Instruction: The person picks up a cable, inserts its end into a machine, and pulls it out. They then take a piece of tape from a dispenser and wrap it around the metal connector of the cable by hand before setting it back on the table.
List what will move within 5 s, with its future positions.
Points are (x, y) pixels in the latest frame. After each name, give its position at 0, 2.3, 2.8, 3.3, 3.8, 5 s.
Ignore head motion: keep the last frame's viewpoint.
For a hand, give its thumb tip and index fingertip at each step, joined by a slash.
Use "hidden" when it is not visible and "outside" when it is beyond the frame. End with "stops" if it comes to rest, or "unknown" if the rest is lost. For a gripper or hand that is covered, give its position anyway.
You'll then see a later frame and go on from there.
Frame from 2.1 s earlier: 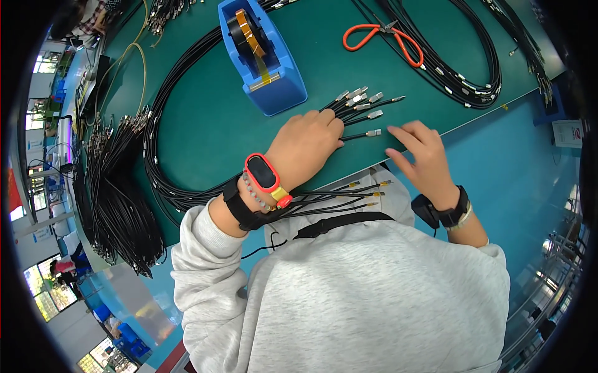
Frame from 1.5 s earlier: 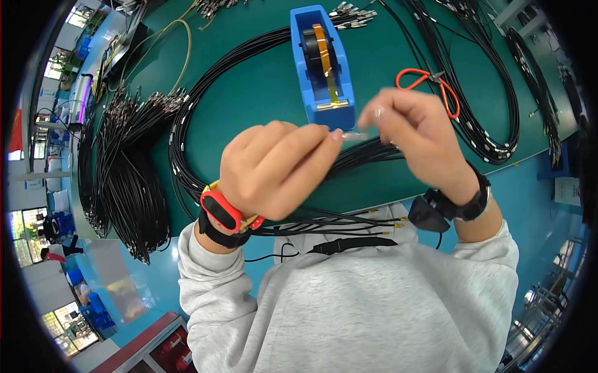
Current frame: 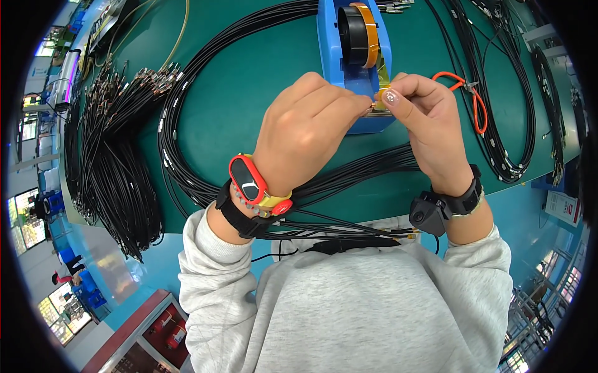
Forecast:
black cable with metal connector: (373, 105) (371, 105) (365, 105) (367, 111) (373, 127) (348, 157)
piece of amber tape: (383, 91) (381, 91) (370, 95) (375, 104) (381, 123) (355, 160)
left hand: (352, 109)/(365, 102) (350, 108)/(362, 100) (348, 111)/(352, 103) (354, 117)/(361, 105) (358, 135)/(362, 124) (340, 148)/(367, 107)
right hand: (386, 95)/(383, 98) (380, 100)/(379, 97) (381, 97)/(385, 90) (386, 111)/(401, 105) (402, 120)/(409, 131) (377, 156)/(375, 160)

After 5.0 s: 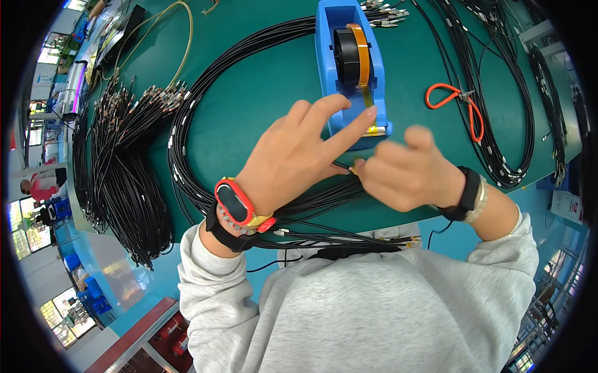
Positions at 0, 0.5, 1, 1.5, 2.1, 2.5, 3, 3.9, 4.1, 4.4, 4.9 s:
black cable with metal connector: (348, 168) (382, 147) (397, 169) (394, 183) (389, 172) (382, 216) (380, 216) hidden hidden hidden hidden
black cable with metal connector: hidden hidden (409, 202) (409, 202) (409, 202) (409, 202) (403, 196) (390, 128) (367, 111) (371, 109) (349, 129)
piece of amber tape: (355, 170) (400, 141) (411, 162) (403, 183) (399, 170) (396, 214) (395, 217) hidden hidden hidden hidden
left hand: (341, 159)/(364, 120) (376, 159)/(356, 187) (386, 178)/(360, 188) (373, 188)/(354, 189) (371, 184)/(357, 185) (363, 213)/(379, 197) (377, 187)/(382, 178) (368, 129)/(374, 117) (353, 118)/(359, 107) (357, 114)/(364, 102) (337, 135)/(346, 127)
right hand: (376, 166)/(373, 169) (414, 133)/(414, 125) (418, 170)/(422, 162) (410, 186)/(416, 180) (411, 181)/(419, 168) (404, 224)/(409, 216) (408, 209)/(417, 204) (396, 98)/(389, 126) (389, 90)/(385, 97) (383, 94)/(378, 93) (357, 114)/(356, 111)

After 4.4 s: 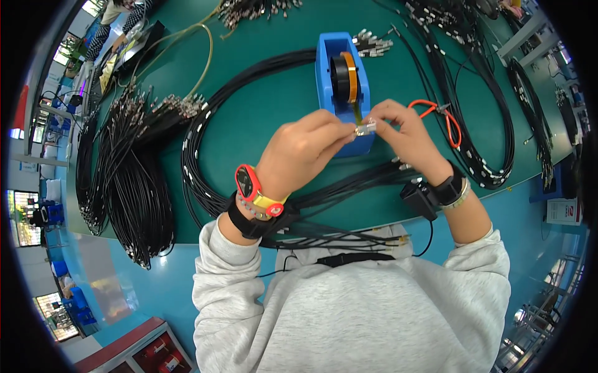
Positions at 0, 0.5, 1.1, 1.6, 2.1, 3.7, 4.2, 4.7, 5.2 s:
black cable with metal connector: (357, 131) (339, 153) (338, 140) (330, 128) (332, 138) (357, 125) stops
piece of amber tape: hidden (349, 137) (345, 123) (331, 109) (333, 125) (373, 119) stops
left hand: (347, 140)/(352, 129) (329, 162)/(337, 154) (323, 146)/(332, 139) (319, 131)/(326, 125) (322, 145)/(326, 139) (356, 134)/(361, 125) unknown
right hand: (370, 123)/(366, 123) (348, 143)/(347, 141) (345, 124)/(342, 124) (334, 112)/(331, 114) (335, 124)/(329, 124) (397, 110)/(369, 114) (395, 115)/(370, 119) (392, 119)/(370, 118) (374, 129)/(368, 117)

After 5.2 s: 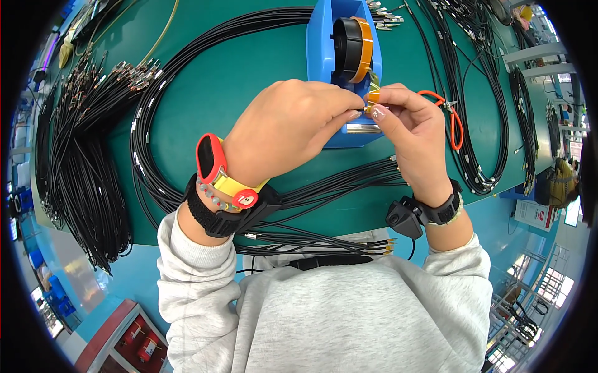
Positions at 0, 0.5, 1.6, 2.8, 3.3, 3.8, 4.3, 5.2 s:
black cable with metal connector: (363, 110) (364, 109) (357, 174) (359, 177) (347, 163) (326, 129) (378, 100) (403, 105)
piece of amber tape: (372, 101) (373, 106) (369, 171) (367, 175) (353, 162) (344, 128) (409, 92) (421, 106)
left hand: (349, 118)/(355, 106) (347, 118)/(353, 106) (334, 185)/(344, 166) (327, 183)/(345, 162) (312, 164)/(357, 135) (314, 145)/(332, 118) (355, 107)/(339, 157) (395, 95)/(401, 146)
right hand: (374, 111)/(368, 95) (380, 120)/(387, 104) (376, 173)/(395, 166) (388, 169)/(386, 175) (369, 159)/(374, 171) (351, 135)/(357, 135) (423, 106)/(428, 116) (420, 113)/(418, 131)

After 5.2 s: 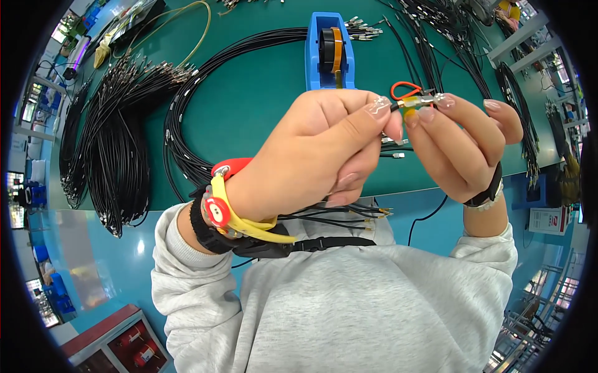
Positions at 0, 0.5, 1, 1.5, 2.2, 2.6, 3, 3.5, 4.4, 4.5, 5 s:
black cable with metal connector: (394, 105) (368, 104) (392, 147) (386, 152) (388, 127) (396, 127) (388, 135) (392, 150) (371, 176) (364, 179) (343, 196)
piece of amber tape: (411, 107) (374, 103) (400, 147) (398, 151) (396, 128) (402, 126) (394, 131) (397, 150) (382, 174) (375, 177) (353, 194)
left hand: (384, 94)/(395, 136) (363, 100)/(370, 118) (368, 145)/(367, 138) (374, 159)/(374, 156) (383, 137)/(377, 136) (383, 135)/(378, 133) (376, 141)/(377, 135) (369, 158)/(378, 150) (353, 185)/(363, 175) (349, 187)/(358, 178) (331, 202)/(338, 194)
right hand: (413, 115)/(410, 126) (392, 105)/(390, 97) (404, 88)/(396, 75) (402, 171)/(400, 147) (405, 136)/(408, 126) (406, 119)/(409, 110) (400, 129)/(404, 122) (398, 135)/(397, 139) (384, 156)/(382, 158) (391, 148)/(386, 152) (358, 195)/(364, 196)

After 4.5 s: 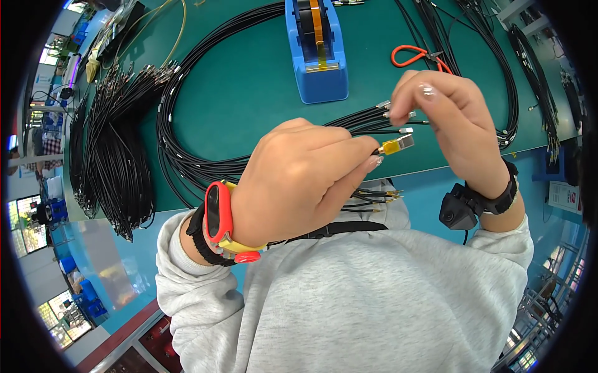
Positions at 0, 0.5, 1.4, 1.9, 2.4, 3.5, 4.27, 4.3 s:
black cable with metal connector: (377, 151) (358, 171) (337, 209) (337, 209) (337, 209) hidden hidden hidden
black cable with metal connector: hidden hidden (333, 132) (349, 118) (339, 111) (348, 116) stops
piece of amber tape: (391, 147) (368, 167) (363, 207) hidden hidden hidden hidden hidden
left hand: (364, 161)/(372, 150) (346, 177)/(353, 168) (302, 148)/(302, 140) (320, 146)/(329, 130) (315, 117)/(314, 109) (331, 126)/(336, 111) stops
right hand: (404, 115)/(399, 119) (374, 168)/(381, 169) (372, 211)/(372, 188) (370, 112)/(353, 106) (355, 93)/(347, 80) (362, 100)/(353, 106) (360, 102)/(357, 103) (362, 101)/(358, 103)

